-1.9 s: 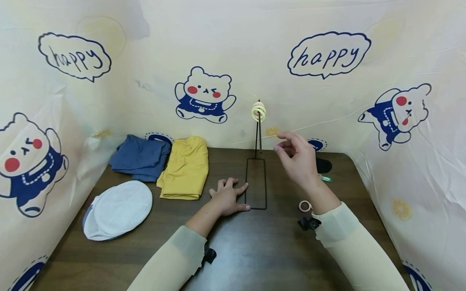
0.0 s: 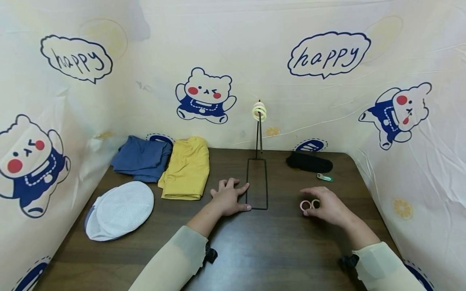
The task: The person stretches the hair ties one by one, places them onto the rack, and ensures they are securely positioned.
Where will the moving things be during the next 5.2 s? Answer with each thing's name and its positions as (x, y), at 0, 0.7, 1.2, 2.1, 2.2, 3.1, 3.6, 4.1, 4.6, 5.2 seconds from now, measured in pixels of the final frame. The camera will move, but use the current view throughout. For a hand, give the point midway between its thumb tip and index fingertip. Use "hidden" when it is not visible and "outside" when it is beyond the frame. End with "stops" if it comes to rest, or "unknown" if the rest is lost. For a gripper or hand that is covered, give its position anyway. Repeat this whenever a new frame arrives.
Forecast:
pink hair tie: (306, 205) (305, 206) (299, 204) (288, 189) (286, 186) (276, 166) (267, 158) (261, 151) (260, 140) (260, 124)
right hand: (295, 201) (299, 204) (295, 203) (285, 190) (284, 188) (275, 169) (267, 160) (261, 154) (258, 142) (255, 128)

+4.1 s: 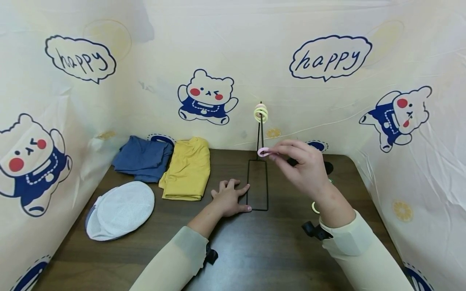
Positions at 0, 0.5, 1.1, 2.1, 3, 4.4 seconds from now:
pink hair tie: (264, 152) (262, 141) (262, 126) (261, 118) stops
right hand: (263, 155) (260, 144) (257, 129) (263, 127) (277, 153) (297, 193)

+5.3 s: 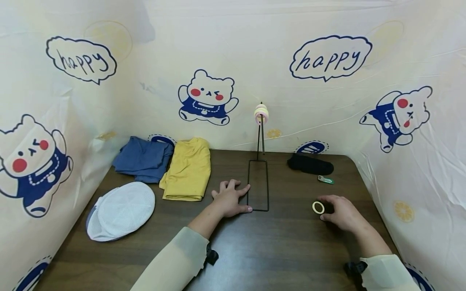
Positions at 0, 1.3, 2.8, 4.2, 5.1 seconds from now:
pale yellow hair tie: (318, 208) (301, 201) (273, 171) (263, 143) (261, 122)
right hand: (312, 208) (297, 201) (272, 172) (261, 146) (257, 123)

